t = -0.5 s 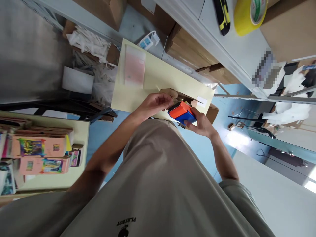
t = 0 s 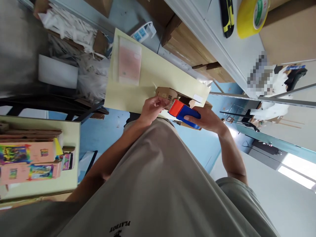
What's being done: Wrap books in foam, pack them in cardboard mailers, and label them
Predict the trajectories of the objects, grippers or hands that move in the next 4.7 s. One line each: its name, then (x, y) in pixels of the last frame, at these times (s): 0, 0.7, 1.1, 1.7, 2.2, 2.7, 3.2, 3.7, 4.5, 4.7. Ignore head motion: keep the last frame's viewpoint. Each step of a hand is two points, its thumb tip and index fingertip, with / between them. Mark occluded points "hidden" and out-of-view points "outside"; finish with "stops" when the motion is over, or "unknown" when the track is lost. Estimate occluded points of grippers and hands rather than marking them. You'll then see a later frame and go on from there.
blue and orange tape dispenser: (185, 114) (186, 109) (183, 108) (185, 111) (185, 113) (189, 112) (183, 111) (181, 112) (203, 116) (198, 114)
small brown cardboard mailer box: (175, 100) (175, 100) (172, 100) (175, 101) (179, 103) (180, 107) (177, 108) stops
left hand: (169, 100)/(163, 103) (164, 92)/(159, 98) (163, 97)/(159, 93) (177, 115)/(174, 90) (174, 109)/(175, 100) (172, 112)/(171, 102) (168, 102)/(163, 101) (162, 103)/(160, 103) stops
right hand: (183, 117)/(192, 118) (180, 108)/(193, 114) (179, 108)/(190, 113) (181, 110)/(191, 115) (181, 113)/(191, 118) (185, 113)/(193, 116) (183, 112)/(186, 111) (183, 113)/(184, 111) (205, 117)/(208, 119) (199, 114)/(201, 115)

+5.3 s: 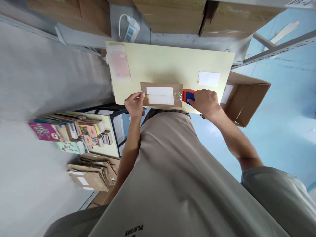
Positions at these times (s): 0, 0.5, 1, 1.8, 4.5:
blue and orange tape dispenser: (190, 97) (199, 90) outside outside outside
small brown cardboard mailer box: (161, 95) (161, 95) (161, 95) (165, 94) (153, 75)
left hand: (143, 92)/(143, 93) (141, 82)/(137, 79) outside (154, 99)/(150, 91) (129, 75)/(135, 80)
right hand: (180, 100)/(191, 101) (197, 94)/(204, 97) outside (173, 96)/(185, 90) unknown

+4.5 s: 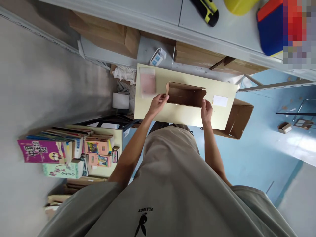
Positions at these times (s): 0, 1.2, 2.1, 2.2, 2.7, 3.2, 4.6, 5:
pink book wrapped in foam: (148, 82) (138, 80) (190, 93) (189, 95) (185, 96) stops
left hand: (168, 95)/(166, 98) (138, 86)/(139, 88) (184, 88)/(185, 88) (182, 90)/(184, 90) (177, 94)/(181, 95) (167, 96)/(167, 87) (173, 99)/(169, 86) (170, 96)/(170, 94)

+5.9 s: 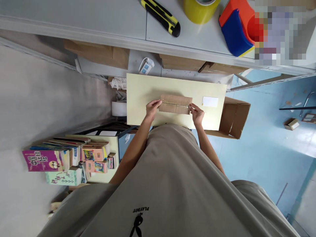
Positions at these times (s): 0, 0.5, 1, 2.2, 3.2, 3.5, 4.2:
blue and orange tape dispenser: (240, 28) (240, 28) (240, 28) (186, 100) (172, 120) (176, 117) (175, 103)
left hand: (163, 99)/(160, 101) (163, 100)/(160, 103) (163, 95)/(160, 95) (182, 114)/(179, 113) (156, 111)/(156, 113) (156, 108)/(157, 110) (161, 98)/(159, 103)
right hand: (190, 105)/(188, 104) (189, 107)/(187, 105) (193, 104)/(191, 102) (183, 109)/(185, 106) (160, 126)/(174, 123) (159, 120)/(176, 120) (156, 106)/(171, 106)

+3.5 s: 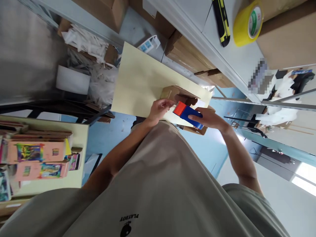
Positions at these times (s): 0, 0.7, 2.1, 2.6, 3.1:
blue and orange tape dispenser: (188, 115) (188, 102) stops
left hand: (173, 103)/(171, 104) (167, 91)/(163, 96) (178, 108)/(183, 89) unknown
right hand: (186, 117)/(194, 118) (180, 101)/(192, 104) (180, 103)/(190, 101) (180, 100)/(192, 101) (181, 101)/(193, 102)

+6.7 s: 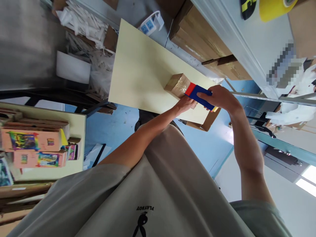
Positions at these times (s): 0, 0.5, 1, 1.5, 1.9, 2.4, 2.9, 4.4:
blue and orange tape dispenser: (200, 96) (193, 98) (186, 97) (183, 98) (198, 114) (194, 112) (190, 110) (256, 48)
small brown cardboard mailer box: (182, 90) (181, 90) (187, 95) (183, 95) (185, 95) (184, 95) (181, 99) (184, 98)
left hand: (192, 102)/(197, 100) (186, 106)/(192, 105) (178, 103)/(183, 96) (183, 98)/(183, 79) (184, 98)/(184, 79) (183, 99)/(182, 78) (179, 108)/(176, 87) (176, 99)/(171, 97)
right hand: (194, 94)/(202, 101) (192, 97)/(199, 100) (190, 96)/(194, 94) (193, 99)/(193, 96) (208, 114)/(208, 118) (203, 112)/(202, 113) (196, 112)/(194, 112) (194, 103)/(194, 100)

